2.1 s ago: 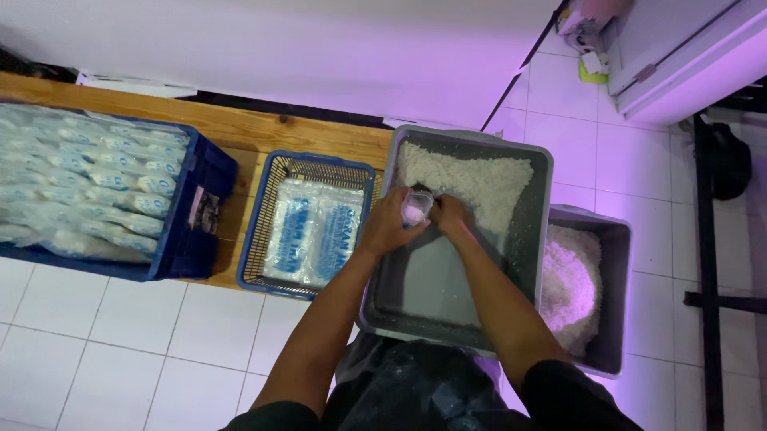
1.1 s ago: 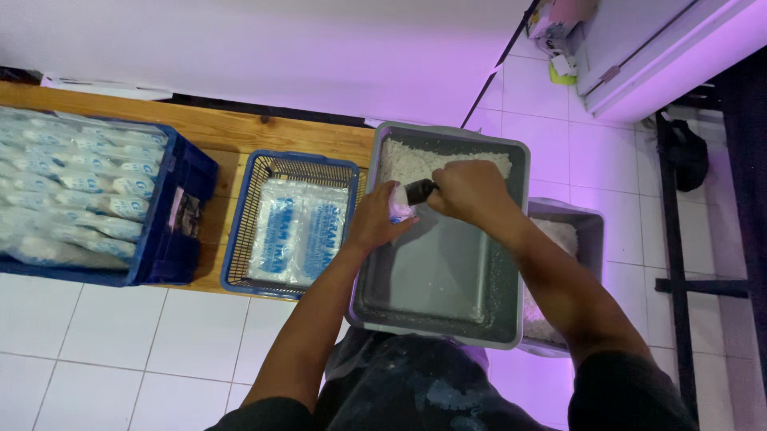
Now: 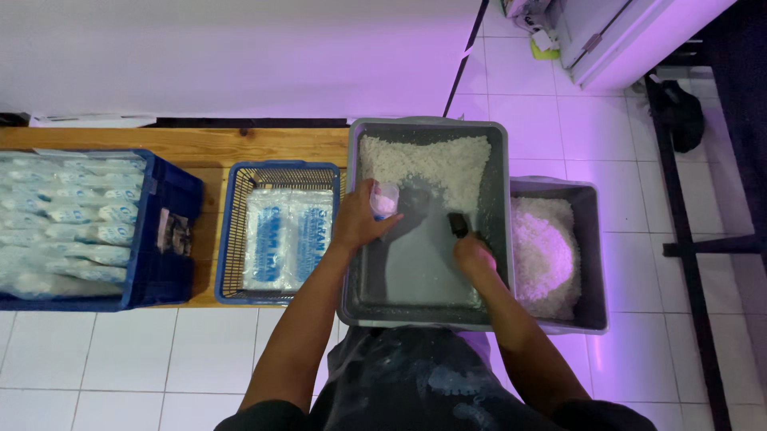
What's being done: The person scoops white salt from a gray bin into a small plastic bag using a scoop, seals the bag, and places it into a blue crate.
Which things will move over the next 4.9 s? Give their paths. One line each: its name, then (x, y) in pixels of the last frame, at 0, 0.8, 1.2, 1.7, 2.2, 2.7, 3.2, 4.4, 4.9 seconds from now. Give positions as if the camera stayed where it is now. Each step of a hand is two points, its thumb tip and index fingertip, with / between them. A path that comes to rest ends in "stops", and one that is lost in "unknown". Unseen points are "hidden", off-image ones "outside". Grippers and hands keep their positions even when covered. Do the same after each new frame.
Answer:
black scoop: (460, 229) (436, 186) (390, 186) (364, 185) (402, 185) (381, 176) (395, 165) (448, 218) (451, 220)
right hand: (466, 238)/(465, 243) (463, 217)/(468, 211) (441, 196)/(443, 187) (427, 188)/(429, 184) (429, 202)/(437, 201) (412, 189)/(416, 186) (446, 175)/(446, 164) (473, 244)/(472, 232) (470, 248)/(466, 234)

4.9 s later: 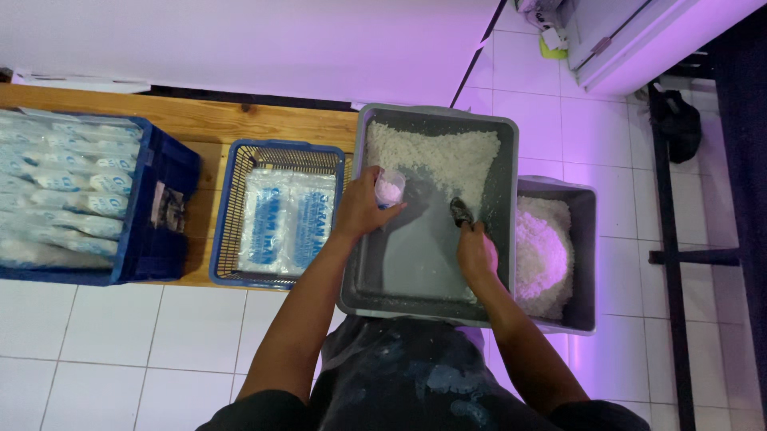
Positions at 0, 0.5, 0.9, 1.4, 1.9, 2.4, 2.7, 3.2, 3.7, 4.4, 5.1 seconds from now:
black scoop: (461, 215) (535, 250) stops
printed plastic bag of salt: (388, 190) (386, 192) (395, 201) (407, 223) (414, 219) (414, 219) (426, 221) (428, 233) (409, 222) (400, 227) (406, 239)
left hand: (409, 210)/(383, 173) (409, 212)/(383, 170) (413, 229)/(388, 177) (425, 227)/(411, 214) (432, 256)/(423, 216) (429, 252)/(426, 232) (436, 253)/(433, 239) (429, 263)/(424, 243) (420, 250)/(408, 229) (420, 251)/(411, 235) (423, 257)/(419, 246)
right hand: (469, 244)/(466, 230) (374, 227)/(388, 195) (383, 231)/(386, 219) (399, 273)/(395, 252) (407, 270)/(408, 257) (418, 261)/(424, 213) (417, 241)/(430, 249) (448, 213)/(440, 196) (431, 195)/(433, 195) (427, 202)/(430, 178) (412, 231)/(413, 219)

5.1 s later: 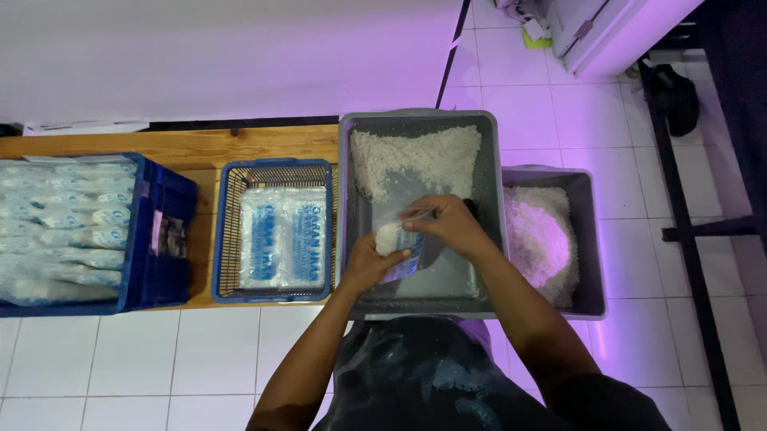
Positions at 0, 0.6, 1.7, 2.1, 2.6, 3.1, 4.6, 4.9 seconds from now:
printed plastic bag of salt: (398, 239) (402, 242) (399, 244) (399, 248) (398, 253) (397, 251) (410, 249) (413, 254)
left hand: (417, 255)/(413, 245) (419, 261)/(414, 248) (416, 262)/(408, 248) (418, 264)/(407, 256) (417, 266)/(409, 253) (417, 267)/(408, 259) (428, 243)/(426, 241) (426, 252)/(428, 250)
right hand: (402, 230)/(402, 219) (418, 222)/(422, 215) (407, 230)/(414, 227) (398, 236)/(405, 233) (395, 238)/(399, 236) (398, 233)/(402, 238) (413, 279)/(410, 273) (413, 290)/(412, 280)

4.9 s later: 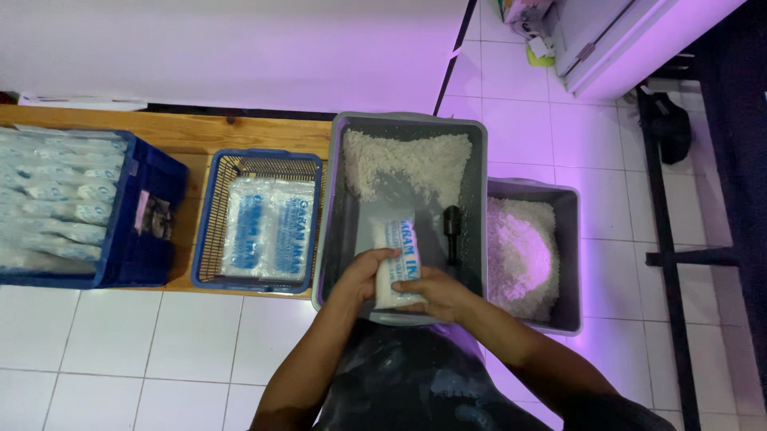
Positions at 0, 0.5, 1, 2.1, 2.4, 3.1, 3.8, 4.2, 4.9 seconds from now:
printed plastic bag of salt: (397, 257) (394, 254) (364, 252) (238, 256) (195, 253) (76, 263) outside outside outside
left hand: (410, 257)/(413, 254) (385, 221)/(399, 232) (356, 219)/(365, 232) (241, 242)/(246, 240) (195, 232)/(206, 232) (72, 243)/(97, 236) outside outside outside
right hand: (393, 292)/(394, 283) (390, 288)/(390, 281) (373, 229)/(381, 228) (232, 272)/(231, 278) (188, 279)/(191, 277) (59, 307)/(77, 297) outside outside outside

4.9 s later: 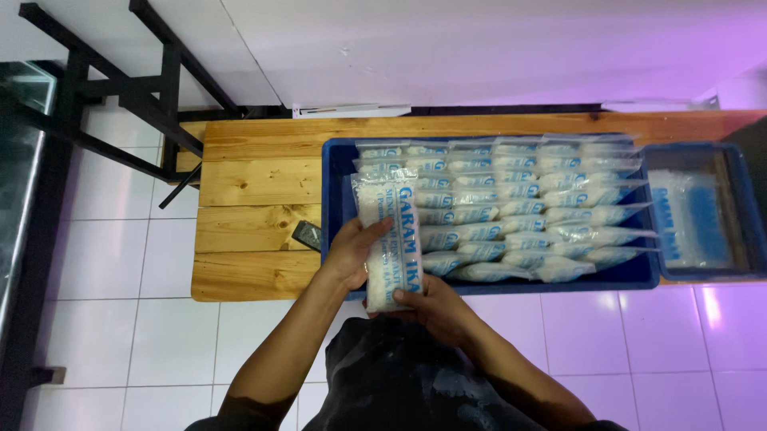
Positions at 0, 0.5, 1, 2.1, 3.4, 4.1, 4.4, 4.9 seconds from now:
printed plastic bag of salt: (391, 241) (372, 220) (375, 219) (380, 210) stops
left hand: (392, 226)/(397, 219) (381, 224)/(377, 203) (392, 216)/(395, 200) (393, 201)/(396, 195) (383, 191)/(378, 169) (453, 201)/(446, 167) (510, 187)/(501, 154) (549, 227)/(557, 201)
right hand: (384, 300)/(381, 292) (383, 281)/(388, 261) (396, 202)/(394, 197) (386, 202)/(388, 200) (391, 186)/(387, 187) (476, 192)/(466, 190) (532, 230)/(523, 190) (570, 178)/(581, 139)

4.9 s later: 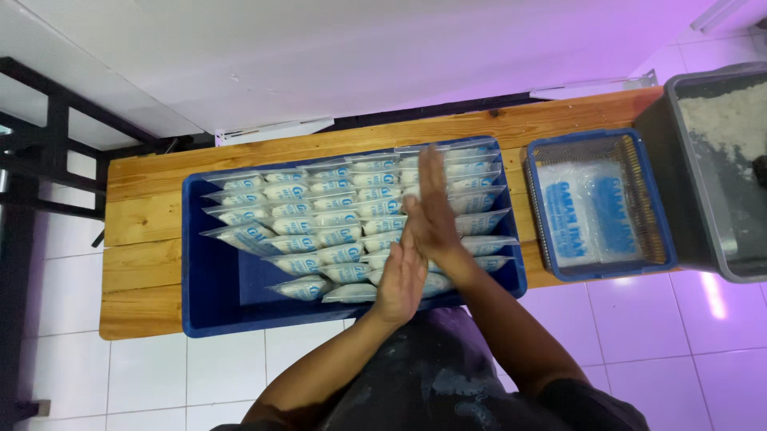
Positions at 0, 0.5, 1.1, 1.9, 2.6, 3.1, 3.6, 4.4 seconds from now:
empty printed plastic bag: (566, 217) (566, 217) (566, 217) (566, 217) (566, 217) (566, 212) (606, 218) outside
left hand: (399, 246)/(418, 215) (393, 217)/(441, 213) (533, 241)/(548, 221) (557, 236)/(557, 227) (553, 231)/(553, 228) (561, 228)/(556, 223) (590, 201)/(547, 179) outside
right hand: (405, 195)/(424, 151) (398, 292)/(395, 225) (561, 238)/(561, 218) (555, 243)/(569, 224) (547, 237)/(574, 221) (556, 234)/(564, 232) (588, 233)/(586, 228) outside

